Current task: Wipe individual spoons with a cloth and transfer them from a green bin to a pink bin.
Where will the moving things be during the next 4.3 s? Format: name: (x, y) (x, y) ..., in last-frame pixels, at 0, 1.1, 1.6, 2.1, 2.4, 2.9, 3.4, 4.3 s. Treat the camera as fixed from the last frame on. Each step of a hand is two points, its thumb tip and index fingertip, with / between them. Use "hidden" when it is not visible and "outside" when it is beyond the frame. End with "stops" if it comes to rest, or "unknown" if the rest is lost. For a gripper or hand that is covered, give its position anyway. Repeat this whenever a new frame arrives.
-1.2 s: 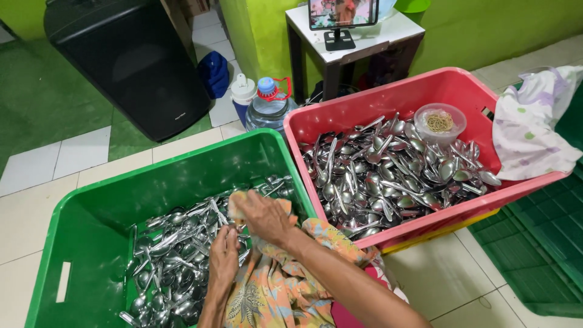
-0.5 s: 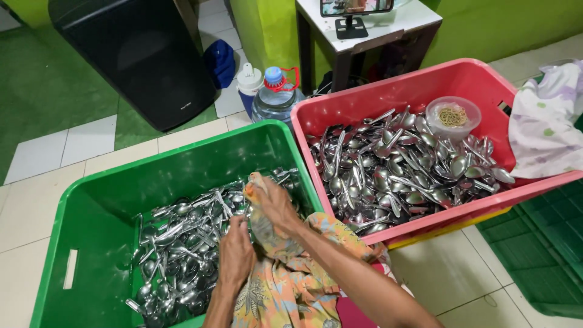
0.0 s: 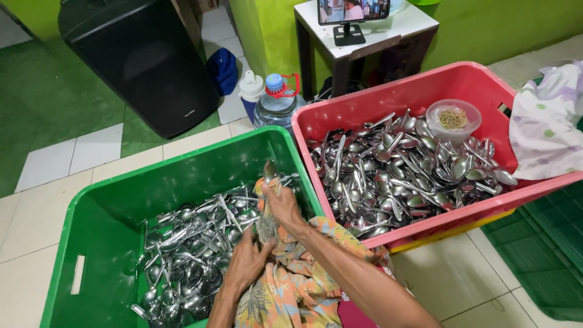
metal spoon: hidden hidden (220, 245) (240, 245) (242, 207) (243, 199) hidden hidden
left hand: (273, 240)/(253, 227) (217, 239)/(221, 238) (216, 239)/(218, 241) (234, 238)/(241, 241) (231, 236)/(240, 233) (236, 228)/(248, 233) (233, 244)/(242, 218) (236, 246)/(250, 244)
right hand: (263, 189)/(260, 197) (251, 244)/(261, 238) (256, 206)/(266, 205) (255, 204)/(251, 199) (255, 200)/(246, 205) (239, 223)/(239, 218) (259, 242)/(263, 246) (261, 204)/(260, 199)

